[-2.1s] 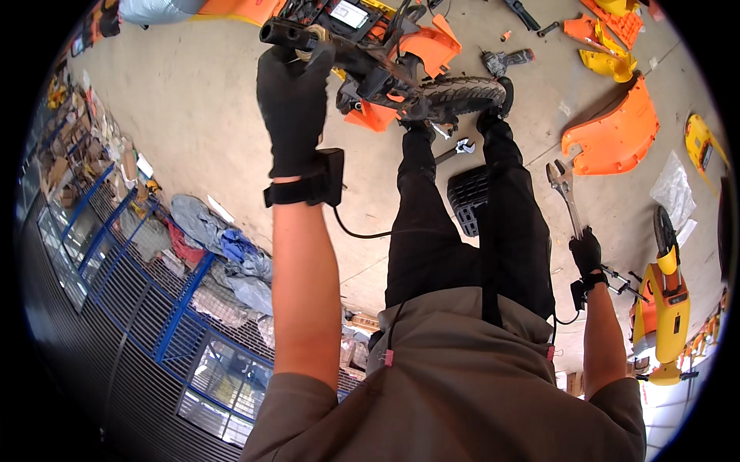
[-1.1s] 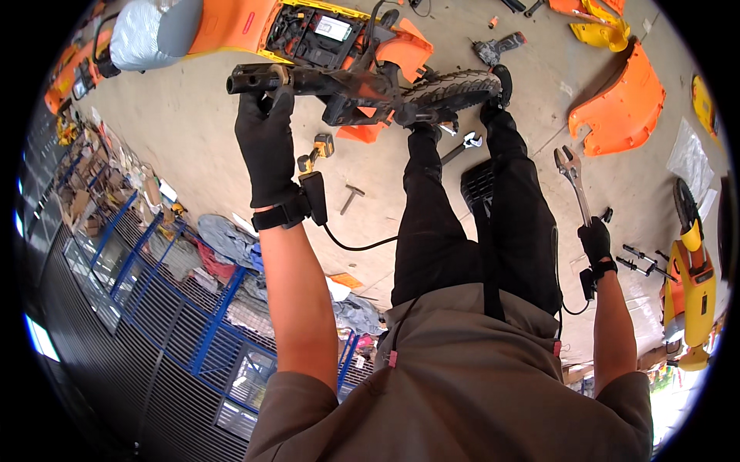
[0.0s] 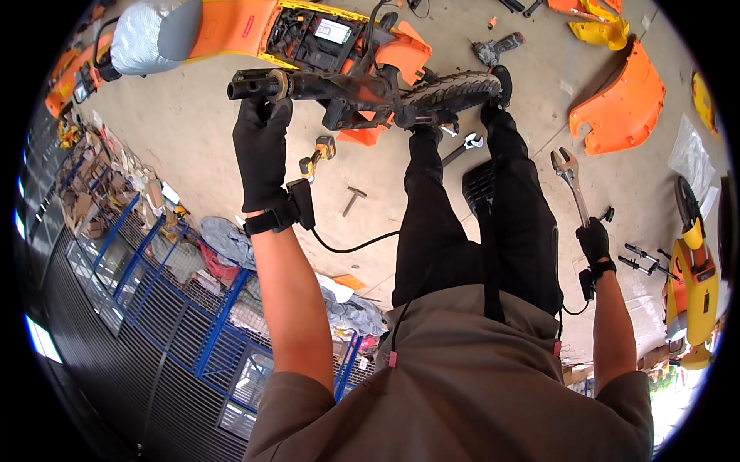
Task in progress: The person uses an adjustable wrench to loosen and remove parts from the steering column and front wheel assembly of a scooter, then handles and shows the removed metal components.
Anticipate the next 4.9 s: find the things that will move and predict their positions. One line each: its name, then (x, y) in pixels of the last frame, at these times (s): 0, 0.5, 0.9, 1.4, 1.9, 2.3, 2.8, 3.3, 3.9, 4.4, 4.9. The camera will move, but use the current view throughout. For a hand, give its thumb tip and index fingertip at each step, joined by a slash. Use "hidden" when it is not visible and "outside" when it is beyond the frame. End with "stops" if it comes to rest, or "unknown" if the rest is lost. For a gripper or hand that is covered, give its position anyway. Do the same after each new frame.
left hand: (287, 100)/(280, 89) (282, 100)/(276, 86) (292, 131)/(279, 112) (292, 126)/(284, 105) (280, 105)/(288, 93) (285, 116)/(287, 108) (279, 133)/(286, 118) (281, 140)/(272, 118) (286, 134)/(284, 118) (291, 123)/(274, 109) (294, 116)/(296, 113)

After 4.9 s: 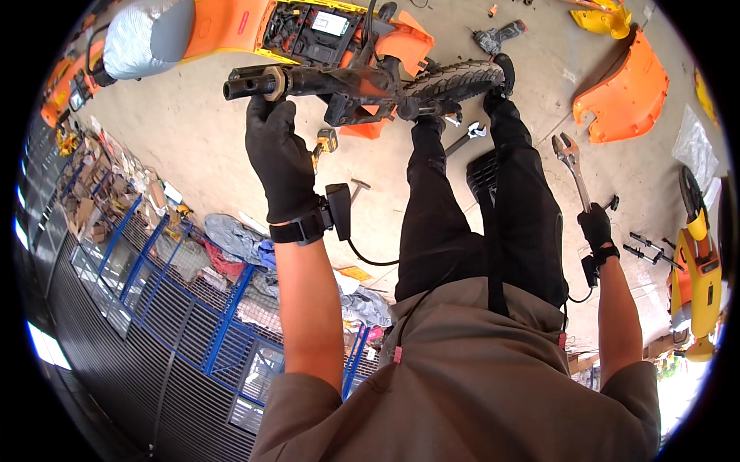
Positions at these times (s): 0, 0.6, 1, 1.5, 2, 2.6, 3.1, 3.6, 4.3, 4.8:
left hand: (294, 113)/(297, 110) (293, 112)/(299, 94) (284, 118)/(290, 99) (292, 121)/(286, 101) (297, 125)/(290, 106) (297, 136)/(280, 112) (304, 115)/(276, 97) (299, 101)/(286, 77) (307, 129)/(302, 109) (315, 127)/(309, 105)

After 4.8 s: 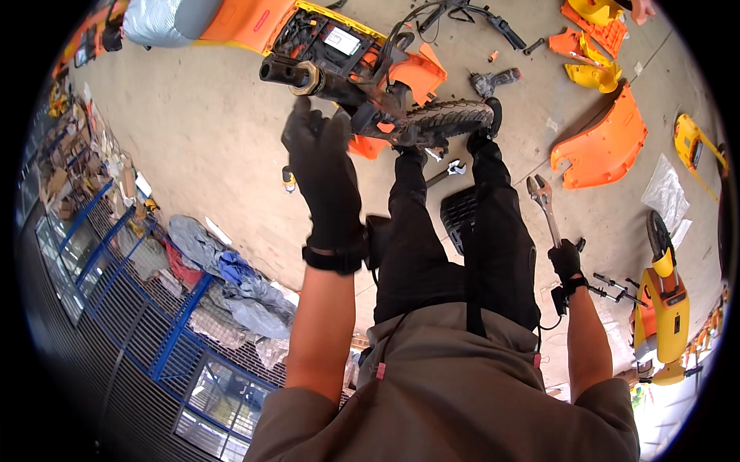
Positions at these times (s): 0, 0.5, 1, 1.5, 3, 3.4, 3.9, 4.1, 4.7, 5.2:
left hand: (332, 133)/(331, 110) (310, 99)/(294, 86) (323, 81)/(294, 92) (321, 85)/(290, 85) (288, 90)/(319, 54) (299, 82)/(326, 45) (284, 93)/(315, 55) (282, 86)/(297, 53) (294, 91)/(322, 56) (287, 92)/(323, 61)
right hand: (553, 250)/(557, 251) (553, 249)/(557, 249) (555, 250)/(560, 250) (554, 244)/(558, 245) (539, 256)/(542, 258) stops

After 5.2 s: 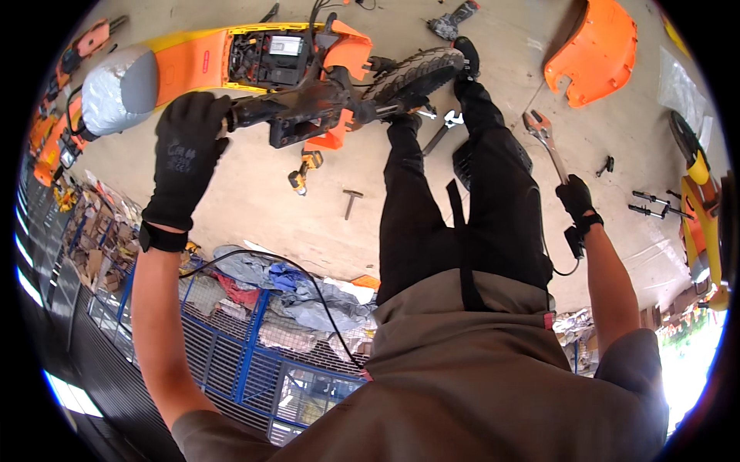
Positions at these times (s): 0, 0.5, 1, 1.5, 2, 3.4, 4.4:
left hand: (219, 136)/(230, 98) (209, 139)/(222, 96) (204, 140)/(209, 104) (214, 138)/(214, 101) (218, 132)/(209, 96) (207, 130)/(202, 88) (219, 138)/(217, 100)

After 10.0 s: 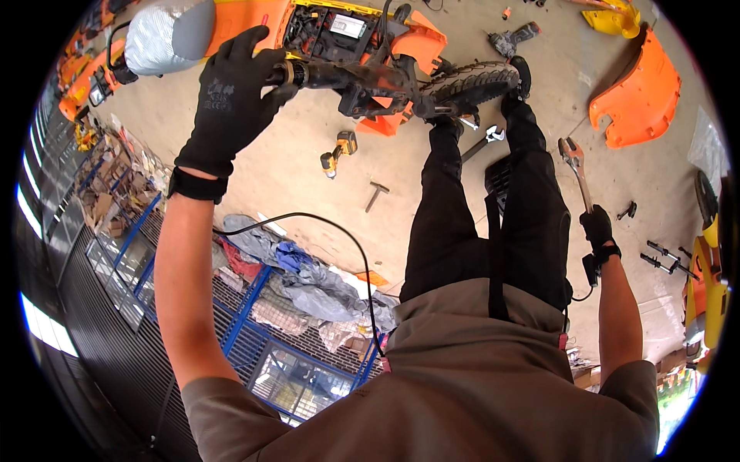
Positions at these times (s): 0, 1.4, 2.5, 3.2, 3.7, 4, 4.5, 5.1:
left hand: (276, 87)/(286, 46) (282, 84)/(284, 48) (288, 87)/(294, 46) (276, 78)/(275, 44) (279, 79)/(276, 41) (296, 83)/(287, 42) (292, 77)/(282, 55) (287, 93)/(281, 33)

